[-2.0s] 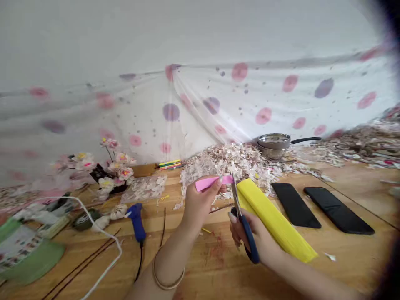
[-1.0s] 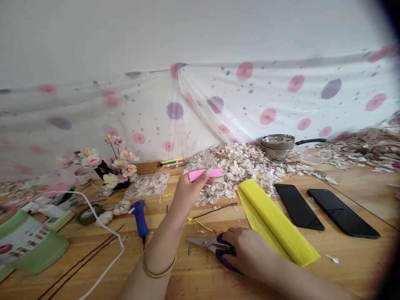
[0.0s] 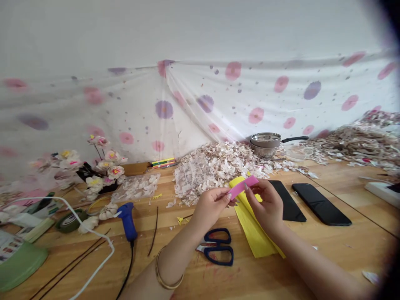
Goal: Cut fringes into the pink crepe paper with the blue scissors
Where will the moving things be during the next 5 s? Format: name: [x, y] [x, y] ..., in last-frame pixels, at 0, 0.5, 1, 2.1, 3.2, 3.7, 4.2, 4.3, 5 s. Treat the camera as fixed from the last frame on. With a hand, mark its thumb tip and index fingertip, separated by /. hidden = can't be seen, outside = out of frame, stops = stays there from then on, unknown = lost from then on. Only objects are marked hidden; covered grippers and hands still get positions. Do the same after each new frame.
pink crepe paper strip: [242, 187] [235, 194] [233, 195] [235, 194] [232, 203] stops
left hand: [236, 193]/[237, 193] [235, 195]/[235, 195] [232, 194]/[233, 195] [234, 208]/[238, 204] [235, 205]/[234, 204] [232, 215]/[235, 205] stops
right hand: [246, 186]/[247, 186] [245, 195]/[238, 190] [244, 198]/[233, 191] [237, 187]/[238, 184] [237, 198]/[229, 195] [237, 199]/[227, 197] [237, 199]/[225, 199] stops

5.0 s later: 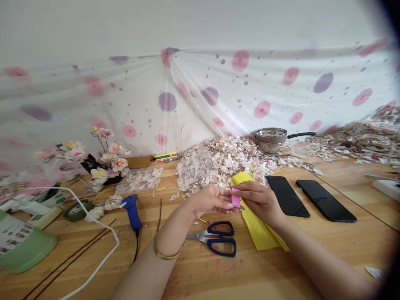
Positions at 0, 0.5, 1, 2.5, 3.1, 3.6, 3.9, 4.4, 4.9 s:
pink crepe paper strip: [236, 198] [235, 200] [235, 200] [236, 211] [240, 219] [234, 218] [233, 218] [232, 215] [231, 208]
left hand: [238, 210]/[240, 201] [235, 212]/[239, 200] [235, 205]/[238, 201] [238, 223]/[239, 216] [242, 232]/[242, 225] [237, 230]/[238, 223] [235, 230]/[237, 222] [234, 227]/[237, 218] [230, 220]/[237, 213]
right hand: [241, 195]/[230, 194] [241, 195]/[229, 196] [241, 196]/[229, 197] [234, 201]/[240, 215] [236, 201]/[243, 216] [235, 200]/[240, 217] [231, 204]/[242, 217] [232, 201]/[238, 213] [235, 197]/[237, 208]

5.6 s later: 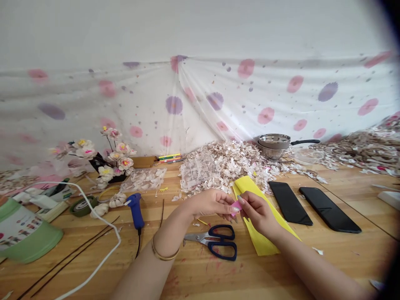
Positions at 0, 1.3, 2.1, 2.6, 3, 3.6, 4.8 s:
pink crepe paper strip: [236, 208] [204, 167] [233, 198] [240, 192] [225, 173] [228, 176] [228, 178]
blue-handled scissors: [212, 241] [208, 240] [253, 190] [268, 190] [254, 195] [239, 215] [237, 213]
left hand: [244, 215]/[241, 213] [194, 170]/[200, 157] [229, 195]/[234, 184] [244, 187]/[237, 192] [223, 170]/[219, 173] [227, 174]/[225, 177] [227, 177]/[228, 179]
right hand: [239, 199]/[240, 211] [221, 248]/[218, 237] [238, 198]/[240, 198] [242, 194]/[250, 193] [247, 218]/[237, 202] [238, 249]/[227, 222] [228, 214]/[229, 221]

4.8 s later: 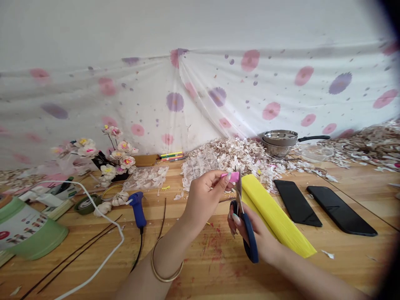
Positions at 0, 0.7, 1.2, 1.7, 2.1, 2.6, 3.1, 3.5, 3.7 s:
left hand: [231, 176]/[231, 179] [226, 173]/[226, 175] [227, 172]/[226, 175] [227, 173]/[226, 176] [228, 171]/[227, 175] [235, 175]/[233, 180] [237, 181]/[237, 185] stops

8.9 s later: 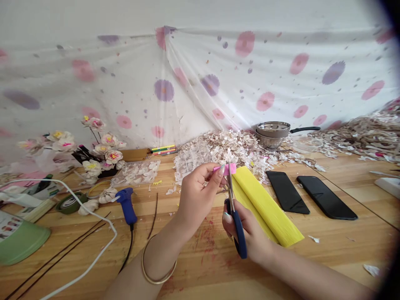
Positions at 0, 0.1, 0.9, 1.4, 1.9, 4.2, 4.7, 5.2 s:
left hand: [225, 168]/[225, 171] [225, 168]/[225, 171] [224, 169]/[225, 172] [228, 171]/[229, 176] [228, 172]/[229, 177] [228, 172]/[229, 176] [229, 171]/[232, 180] [227, 170]/[230, 181]

